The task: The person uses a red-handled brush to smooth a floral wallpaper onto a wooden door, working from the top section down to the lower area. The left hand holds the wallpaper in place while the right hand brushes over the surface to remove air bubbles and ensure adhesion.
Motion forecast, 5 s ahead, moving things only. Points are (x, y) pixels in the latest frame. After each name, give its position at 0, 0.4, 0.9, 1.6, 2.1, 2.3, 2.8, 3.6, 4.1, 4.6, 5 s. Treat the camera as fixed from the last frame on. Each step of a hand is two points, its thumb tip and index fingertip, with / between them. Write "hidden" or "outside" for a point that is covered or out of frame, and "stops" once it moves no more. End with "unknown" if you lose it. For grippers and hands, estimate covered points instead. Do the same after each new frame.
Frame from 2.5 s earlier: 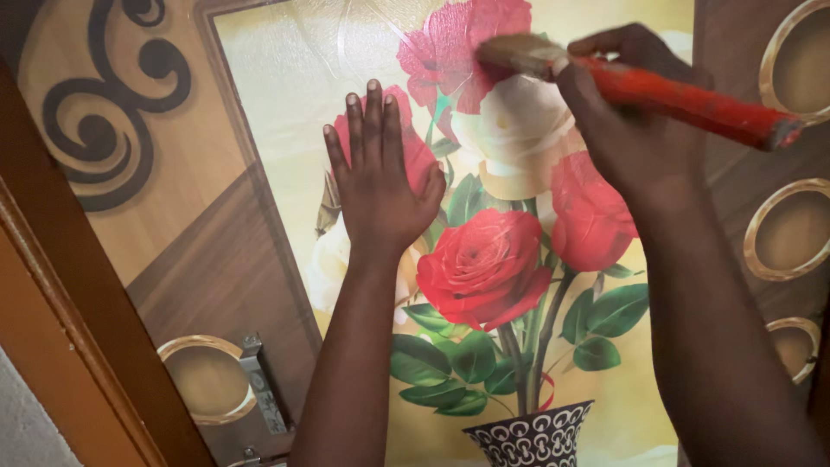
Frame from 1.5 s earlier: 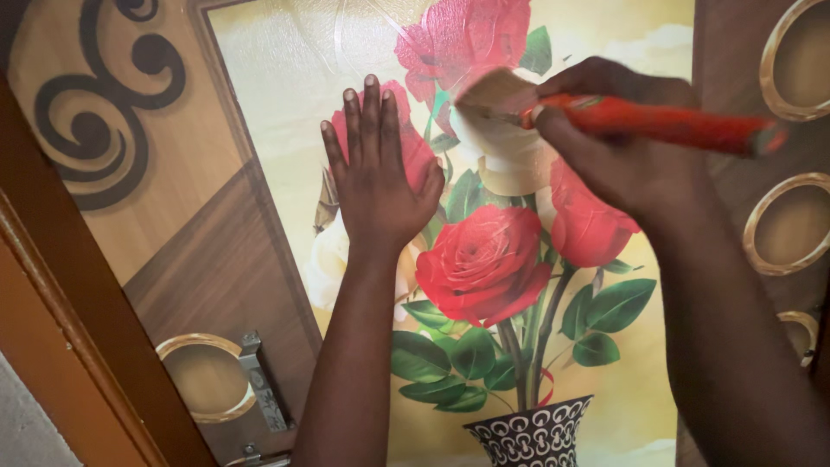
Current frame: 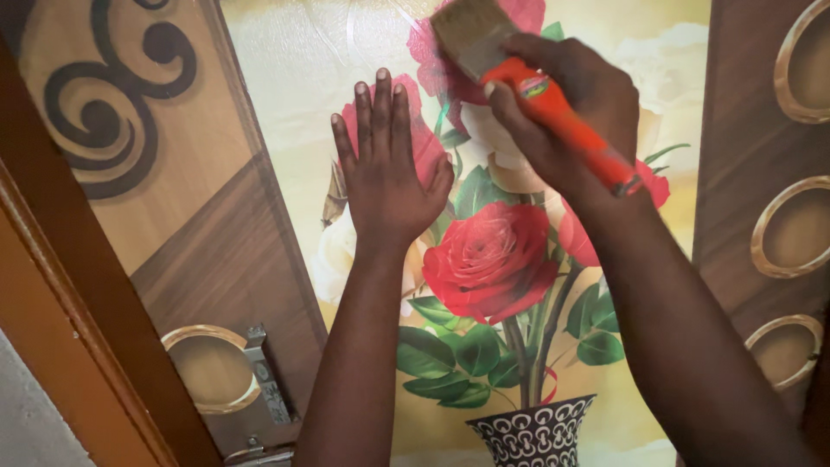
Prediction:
red-handled paintbrush: (534, 93) (522, 96) (536, 97) (559, 66) (617, 47) (619, 61) (533, 144) (539, 180) (565, 223) (466, 256) (438, 200)
left hand: (442, 159)/(393, 87) (441, 159)/(394, 86) (443, 159)/(394, 88) (442, 160)/(394, 87) (442, 159)/(393, 87) (443, 157)/(393, 86) (442, 157)/(393, 87) (443, 165)/(396, 92) (433, 237)/(401, 172) (395, 233)/(336, 173) (391, 236)/(332, 178)
right hand: (503, 94)/(519, 53) (479, 99)/(496, 53) (492, 96)/(504, 68) (517, 59)/(535, 25) (579, 37)/outside (577, 49)/(588, 13) (495, 138)/(513, 102) (498, 176)/(511, 139) (528, 210)/(538, 179) (437, 243)/(446, 208) (407, 189)/(418, 159)

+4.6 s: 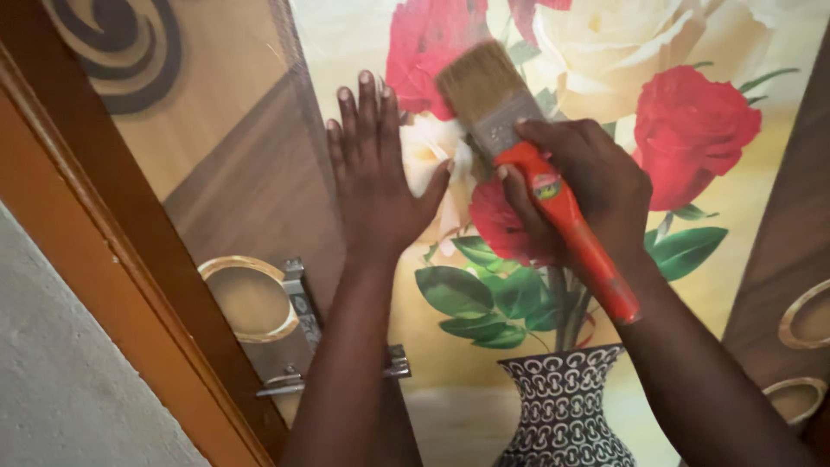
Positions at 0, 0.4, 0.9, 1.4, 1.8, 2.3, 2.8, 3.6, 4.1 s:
red-handled paintbrush: (543, 185) (524, 115) (507, 123) (503, 125) (514, 131) (526, 151) (514, 174) (497, 155) (445, 156)
left hand: (447, 161)/(386, 88) (443, 165)/(382, 93) (445, 163)/(382, 90) (445, 167)/(367, 92) (464, 187)/(356, 106) (462, 177)/(370, 96) (452, 169)/(388, 96) (507, 169)/(443, 110) (425, 101)/(412, 65)
right hand: (509, 170)/(527, 127) (485, 101)/(504, 62) (466, 108)/(486, 67) (459, 119)/(477, 81) (462, 134)/(471, 88) (482, 151)/(488, 106) (478, 176)/(486, 129) (546, 211)/(553, 181) (542, 167)/(573, 86)

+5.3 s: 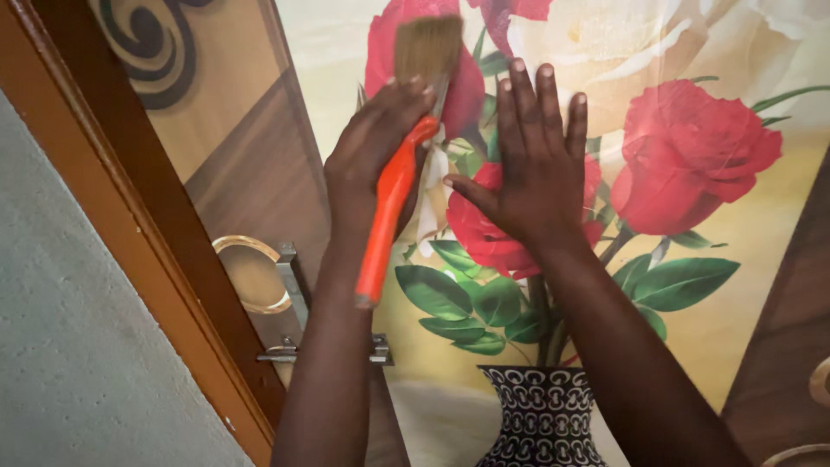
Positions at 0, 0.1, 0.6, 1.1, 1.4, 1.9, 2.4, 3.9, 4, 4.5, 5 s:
red-handled paintbrush: (402, 162) (394, 178) (392, 191) (394, 205) (391, 210) (385, 238) (393, 242) (404, 186) (411, 153) (433, 208) (410, 241)
left hand: (427, 133)/(428, 91) (426, 154)/(421, 110) (426, 165)/(426, 126) (433, 179)/(434, 142) (432, 179)/(433, 143) (428, 203)/(433, 177) (422, 216)/(435, 176) (435, 147)/(427, 107) (432, 129)/(430, 80) (457, 175)/(460, 141) (440, 201)/(443, 166)

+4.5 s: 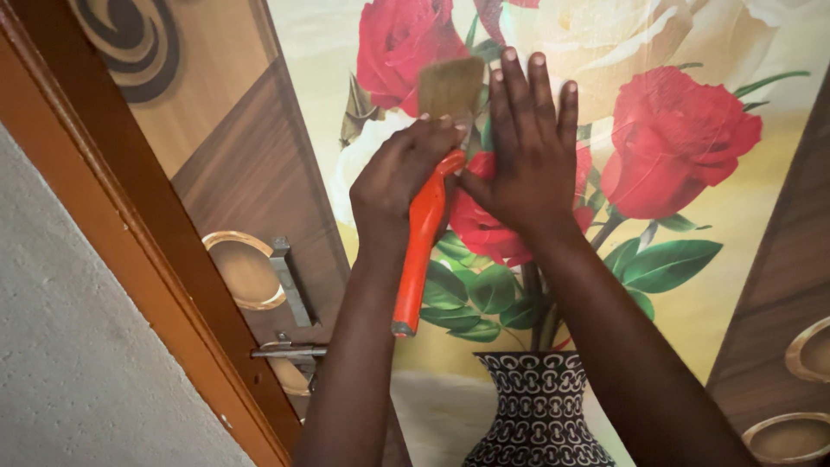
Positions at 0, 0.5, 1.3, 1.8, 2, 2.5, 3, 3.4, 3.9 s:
red-handled paintbrush: (431, 197) (409, 230) (421, 155) (421, 136) (422, 130) (415, 155) (437, 197) (441, 199) (474, 195)
left hand: (453, 164)/(457, 130) (438, 191)/(441, 155) (440, 127)/(443, 86) (437, 109)/(441, 69) (438, 103)/(439, 63) (418, 128)/(423, 93) (442, 170)/(436, 138) (445, 171)/(439, 137) (484, 164)/(480, 136)
right hand: (444, 164)/(500, 70) (444, 160)/(500, 71) (443, 163)/(501, 70) (443, 165)/(500, 70) (443, 166)/(500, 71) (442, 166)/(500, 70) (439, 166)/(498, 71) (445, 165)/(498, 70) (496, 144)/(497, 68)

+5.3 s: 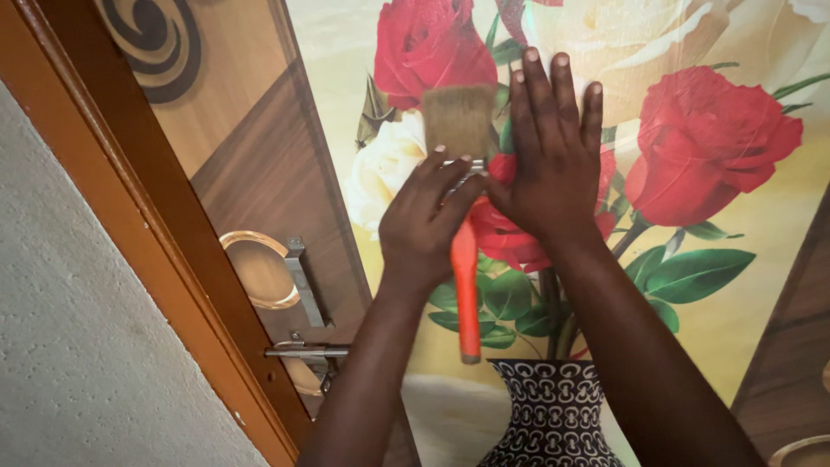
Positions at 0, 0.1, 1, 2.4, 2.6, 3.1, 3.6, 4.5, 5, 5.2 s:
red-handled paintbrush: (463, 227) (446, 222) (457, 217) (588, 271) (633, 240) (541, 152) (566, 159) (612, 156) (675, 106) (645, 118)
left hand: (466, 199)/(479, 174) (456, 192)/(461, 165) (473, 193)/(467, 160) (543, 247)/(546, 206) (535, 212)/(532, 183) (491, 174)/(452, 114) (492, 175)/(458, 117) (492, 174)/(470, 129) (535, 137)/(503, 70) (536, 141)/(500, 73)
right hand: (461, 161)/(521, 70) (459, 166)/(521, 70) (462, 166)/(521, 70) (533, 266)/(560, 235) (584, 235)/(603, 201) (521, 152)/(522, 113) (537, 152)/(553, 124) (581, 141)/(581, 113) (622, 99)/(634, 70) (607, 114)/(621, 78)

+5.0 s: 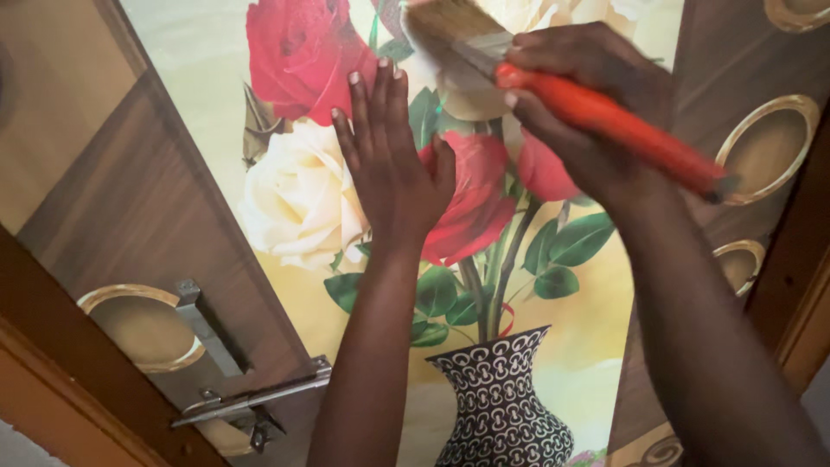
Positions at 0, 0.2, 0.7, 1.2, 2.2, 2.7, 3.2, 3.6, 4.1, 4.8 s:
red-handled paintbrush: (555, 95) (533, 107) (600, 155) (599, 157) (508, 107) (513, 137) (551, 120) (554, 100) (561, 91) (559, 109)
left hand: (435, 136)/(394, 72) (436, 139)/(391, 75) (439, 137)/(397, 76) (441, 134)/(405, 80) (438, 146)/(408, 101) stops
right hand: (510, 91)/(518, 64) (499, 107)/(507, 72) (561, 154)/(559, 126) (549, 163)/(558, 129) (472, 98)/(481, 72) (480, 128)/(487, 100) (511, 112)/(526, 90) (525, 99)/(536, 71) (538, 88)/(546, 58) (534, 99)/(548, 69)

